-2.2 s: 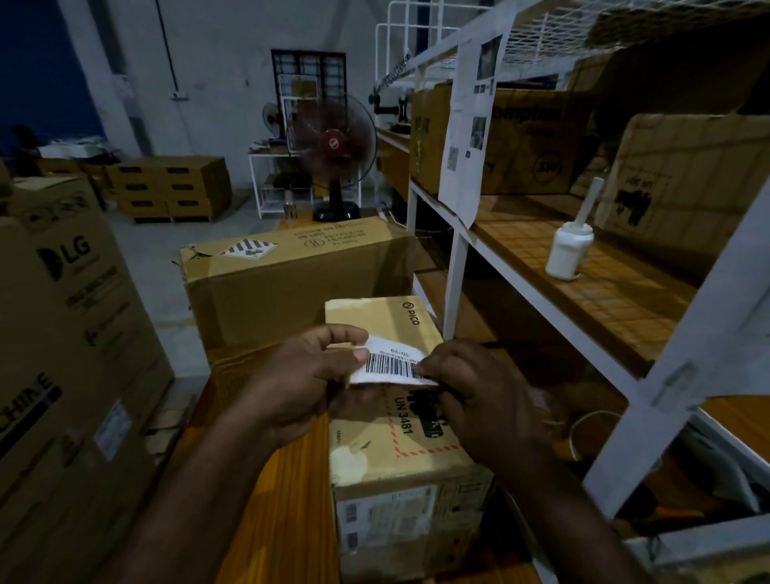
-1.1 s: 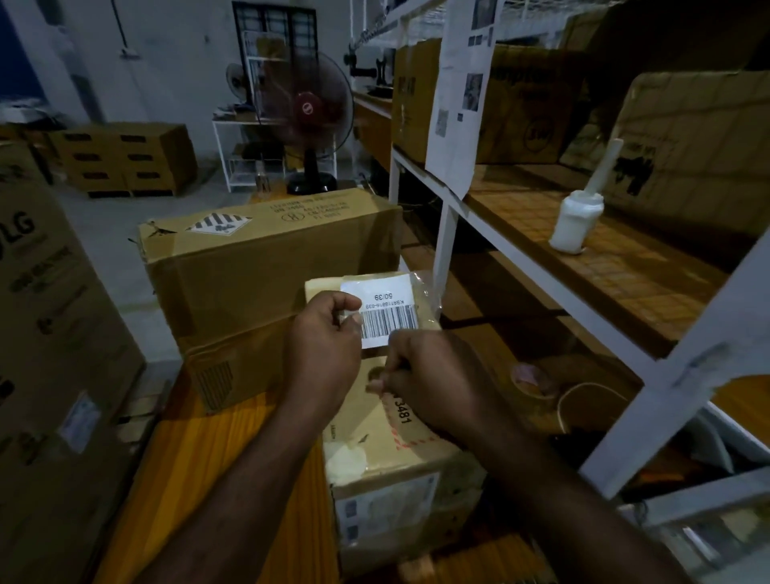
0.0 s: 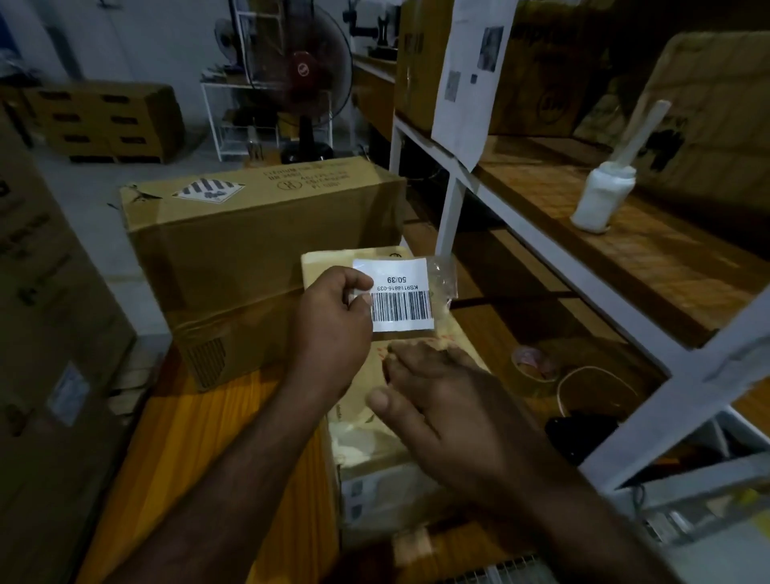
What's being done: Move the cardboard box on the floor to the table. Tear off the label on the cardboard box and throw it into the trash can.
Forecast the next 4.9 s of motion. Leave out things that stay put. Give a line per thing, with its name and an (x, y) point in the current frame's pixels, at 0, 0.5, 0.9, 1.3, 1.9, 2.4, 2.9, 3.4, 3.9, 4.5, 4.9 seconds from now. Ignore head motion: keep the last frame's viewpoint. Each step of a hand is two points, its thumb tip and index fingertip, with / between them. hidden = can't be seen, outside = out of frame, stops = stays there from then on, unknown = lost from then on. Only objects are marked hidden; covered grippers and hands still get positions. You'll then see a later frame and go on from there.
PICO cardboard box: (375, 397) (375, 397) (375, 397) (375, 397) (326, 315) (298, 272) (292, 263) (292, 263) hidden hidden hidden
white barcode label 50:39: (395, 294) (390, 293) (397, 292) (410, 298) (337, 271) (271, 239) (218, 302) (24, 534) outside outside outside
left hand: (364, 293)/(372, 283) (365, 291)/(373, 280) (370, 286)/(379, 275) (373, 287)/(384, 277) (274, 258)/(278, 246) (203, 239)/(185, 214) (137, 296)/(133, 278) outside outside unknown
right hand: (371, 389)/(372, 370) (362, 400)/(384, 347) (363, 390)/(378, 356) (383, 442)/(393, 368) (230, 366)/(260, 285) (231, 299)/(230, 258) (198, 272)/(206, 247) (18, 486)/(16, 488) outside unknown

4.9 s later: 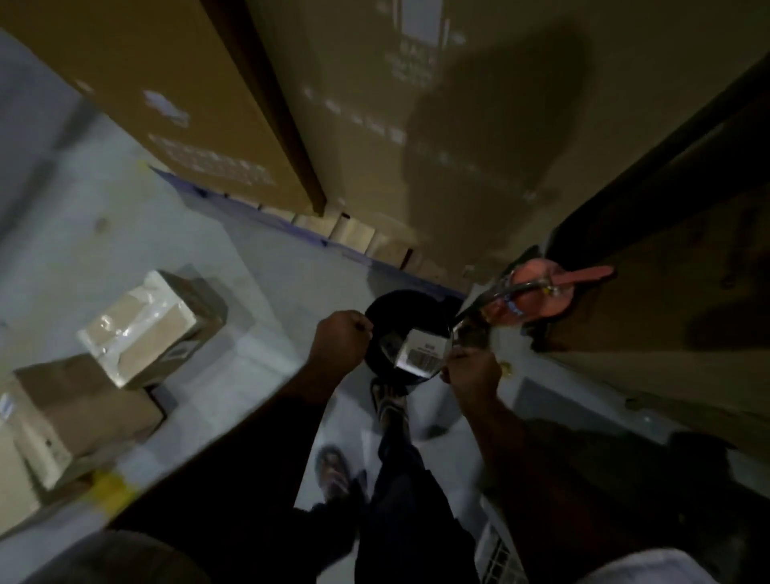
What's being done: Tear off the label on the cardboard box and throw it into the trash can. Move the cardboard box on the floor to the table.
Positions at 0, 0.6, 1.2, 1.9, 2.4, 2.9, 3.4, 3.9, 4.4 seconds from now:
white barcode label 50:39: (422, 353) (408, 334) (408, 334) hidden hidden hidden hidden hidden hidden
PICO cardboard box with pale tape: (150, 328) (150, 328) (150, 328) (120, 327) (111, 326) outside outside hidden hidden
white barcode label 50:9: (179, 352) (179, 352) (179, 352) (162, 348) (147, 346) outside outside hidden hidden
left hand: (362, 336)/(369, 339) (324, 352)/(324, 360) (89, 369)/(99, 381) (100, 383)/(94, 381) (87, 367)/(69, 365) outside outside unknown
right hand: (448, 359)/(442, 361) (402, 352)/(400, 354) (124, 349)/(131, 362) (161, 340)/(168, 329) (131, 326)/(136, 309) outside outside unknown

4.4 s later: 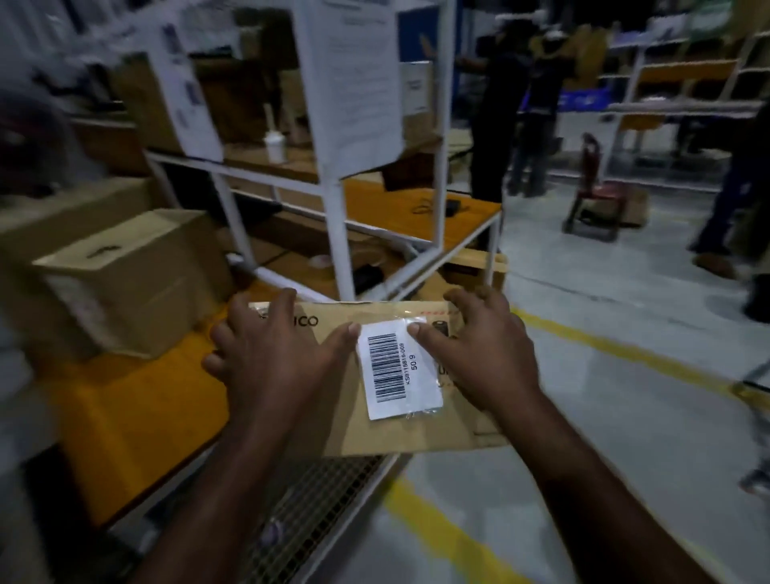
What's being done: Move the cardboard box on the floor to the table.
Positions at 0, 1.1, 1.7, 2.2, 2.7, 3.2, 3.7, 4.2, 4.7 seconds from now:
PICO cardboard box with pale tape: (375, 377) (180, 297) (178, 289) (182, 295) stops
white barcode label 50:9: (398, 367) (206, 279) (187, 273) (182, 274) (175, 272) (173, 268) (170, 267) (171, 263) (168, 257)
left hand: (351, 320)/(292, 294) (146, 260)/(91, 250) (167, 235)/(157, 237) (165, 247)/(161, 245) (160, 245)/(152, 240) (164, 245)/(157, 245) (161, 246)/(161, 242) stops
right hand: (414, 322)/(445, 289) (206, 228)/(205, 220) (181, 228)/(180, 230) (173, 235)/(163, 218) (163, 238)/(171, 240) (165, 236)/(171, 237) (160, 239)/(158, 234) (170, 243)/(167, 237) (170, 238)/(160, 218)

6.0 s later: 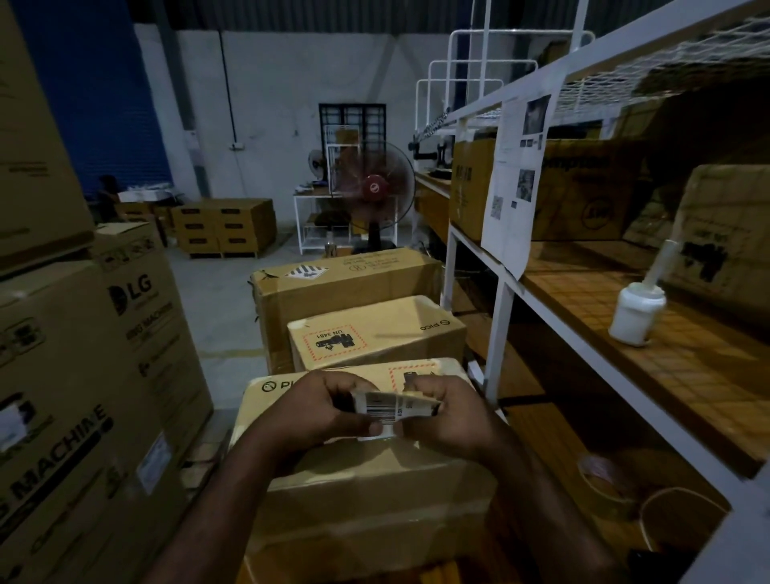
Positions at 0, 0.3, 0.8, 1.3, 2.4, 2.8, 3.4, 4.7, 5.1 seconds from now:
PICO cardboard box with pale tape: (365, 470) (365, 470) (365, 470) (365, 470) (365, 470) (365, 470) (365, 470) (364, 452) (386, 351)
white barcode label 50:9: (392, 412) (397, 429) (341, 340) (332, 345) (334, 334) (332, 337) (337, 342) (252, 338) (234, 206)
left hand: (379, 427)/(384, 406) (385, 446)/(388, 437) (339, 364)/(346, 351) (327, 357)/(322, 346) (326, 356)/(320, 346) (322, 354)/(315, 345) (324, 356)/(318, 346) (257, 369)/(261, 362) (250, 250)/(253, 239)
right hand: (396, 421)/(397, 409) (396, 433)/(406, 429) (393, 438)/(399, 431) (368, 379)/(380, 380) (336, 501)/(348, 436) (312, 521)/(343, 451) (348, 439)/(358, 395) (417, 402)/(444, 383) (477, 258)/(518, 222)

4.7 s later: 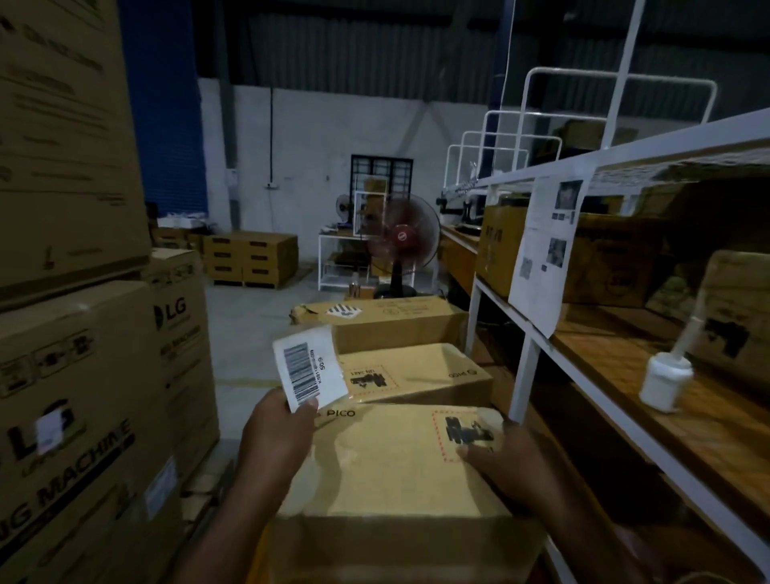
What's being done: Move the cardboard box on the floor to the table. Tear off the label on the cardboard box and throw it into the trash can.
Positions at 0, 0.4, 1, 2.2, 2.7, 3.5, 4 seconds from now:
PICO cardboard box with pale tape: (403, 488) (438, 394) (429, 293) (438, 348) stops
white barcode label 50:9: (309, 368) (330, 258) (333, 204) (207, 448) outside hidden hidden
left hand: (310, 397)/(315, 391) (336, 294)/(341, 285) (351, 239)/(354, 230) (209, 495)/(220, 490) outside unknown
right hand: (454, 445)/(478, 429) (526, 317)/(560, 290) (514, 273)/(543, 245) (244, 464)/(234, 470) outside unknown

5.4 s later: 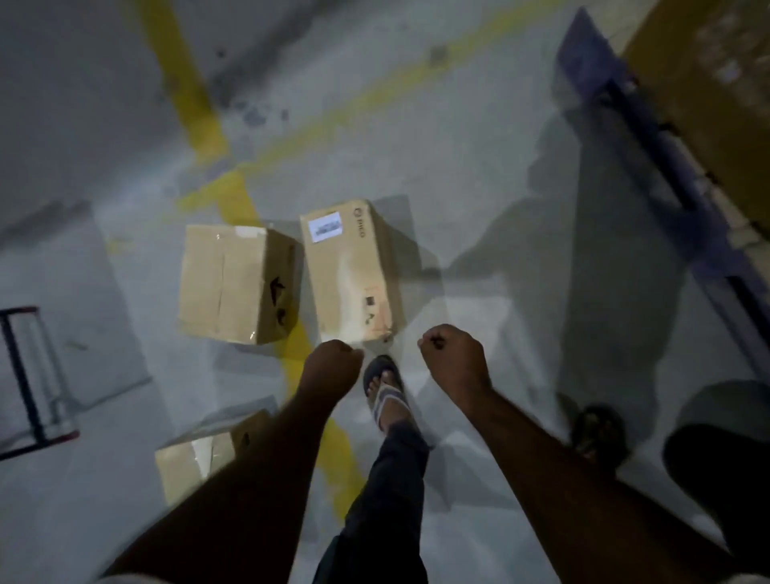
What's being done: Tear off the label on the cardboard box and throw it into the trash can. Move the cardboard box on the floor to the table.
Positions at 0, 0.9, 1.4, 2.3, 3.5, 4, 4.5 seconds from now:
PICO cardboard box with small sticker: (349, 273) (321, 360) (38, 553) hidden hidden hidden hidden
left hand: (359, 351)/(355, 366) (260, 353)/(258, 351) outside unknown
right hand: (422, 344)/(422, 349) (267, 366)/(297, 331) outside unknown

